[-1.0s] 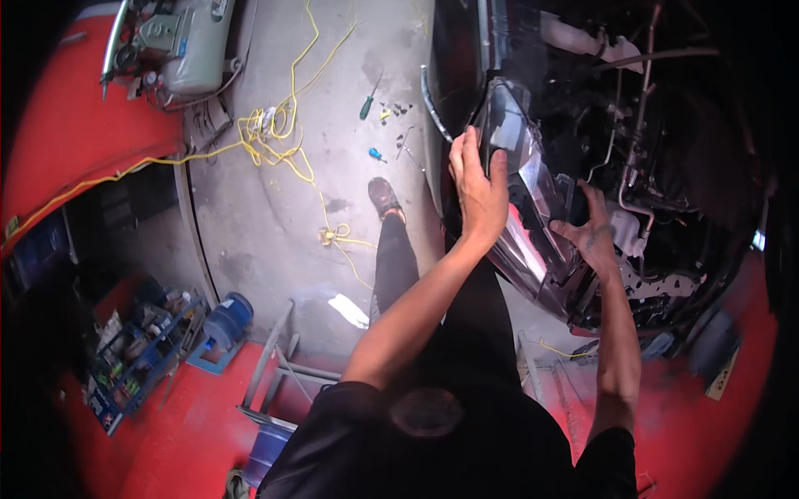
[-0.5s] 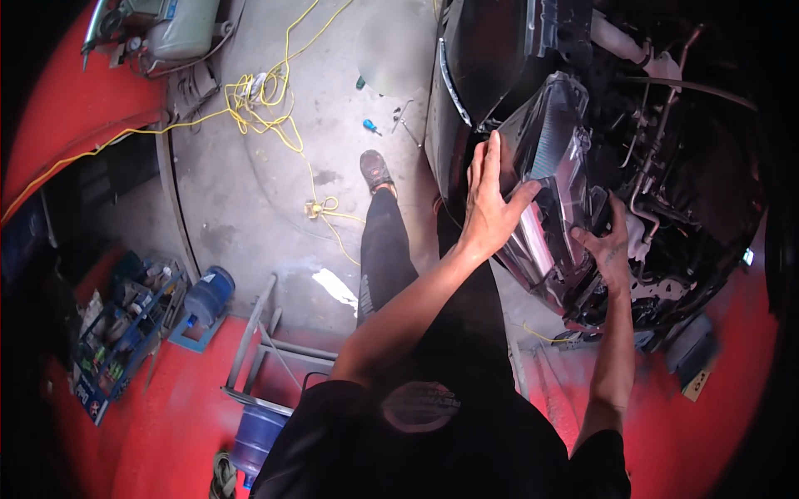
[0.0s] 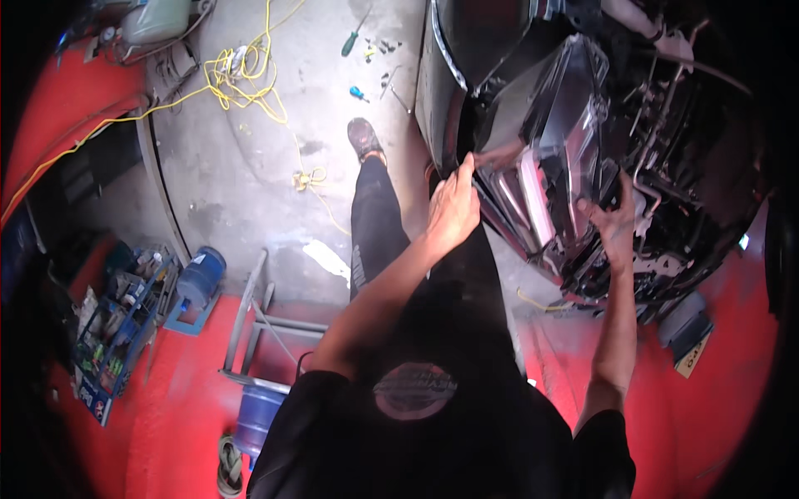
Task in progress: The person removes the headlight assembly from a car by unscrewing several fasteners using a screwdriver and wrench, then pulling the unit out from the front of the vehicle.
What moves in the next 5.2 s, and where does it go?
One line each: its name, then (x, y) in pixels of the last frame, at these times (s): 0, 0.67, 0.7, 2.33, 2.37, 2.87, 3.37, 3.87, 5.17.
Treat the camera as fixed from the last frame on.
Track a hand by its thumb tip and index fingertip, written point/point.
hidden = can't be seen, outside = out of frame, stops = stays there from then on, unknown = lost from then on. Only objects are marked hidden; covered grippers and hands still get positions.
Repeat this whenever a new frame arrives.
car headlight assembly: (544, 162) (545, 168) (547, 170) (503, 131) (503, 129) (563, 136) (564, 146) stops
left hand: (471, 192)/(467, 155) (474, 198)/(478, 175) (476, 198)/(479, 175) (439, 159)/(462, 166) (437, 157)/(460, 165) (481, 132)/(477, 130) (596, 103)/(577, 91) (595, 85)/(575, 61) (498, 48)/(452, 26)
right hand: (578, 201)/(610, 164) (584, 202)/(617, 169) (585, 204)/(618, 171) (565, 224)/(599, 181) (565, 222)/(599, 180) (558, 219)/(594, 184) (546, 214)/(589, 175) (541, 217)/(577, 179) (568, 225)/(612, 194)

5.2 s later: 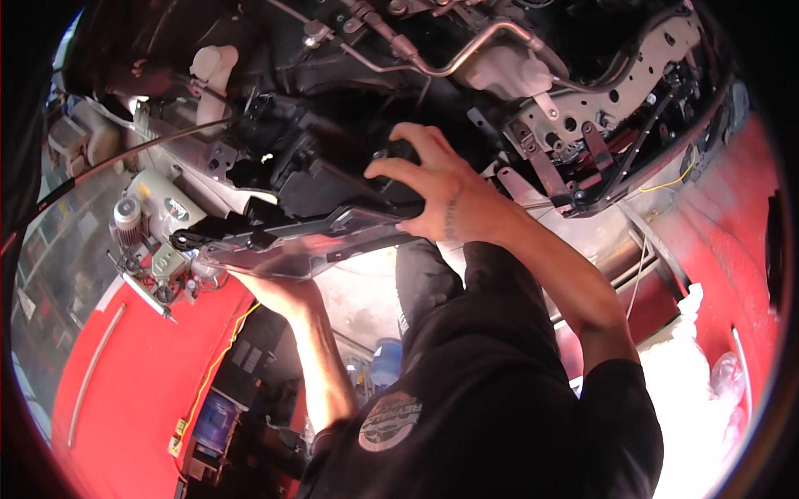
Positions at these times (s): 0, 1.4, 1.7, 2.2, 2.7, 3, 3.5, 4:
car headlight assembly: (327, 200) (325, 341) (318, 360) (423, 369) (556, 340) (569, 306) (561, 265) (558, 261)
left hand: (232, 259)/(240, 237) (250, 396)/(251, 369) (246, 390)/(248, 366) (348, 312)/(373, 298) (530, 312)/(532, 306) (559, 284)/(551, 276) (562, 244)/(549, 235) (560, 243)/(550, 230)
right hand: (411, 217)/(377, 172) (327, 409)/(301, 400) (329, 416)/(308, 412) (416, 442)/(416, 446) (555, 368)/(580, 355) (575, 322)/(589, 313) (565, 279)/(570, 277) (560, 275)/(564, 274)

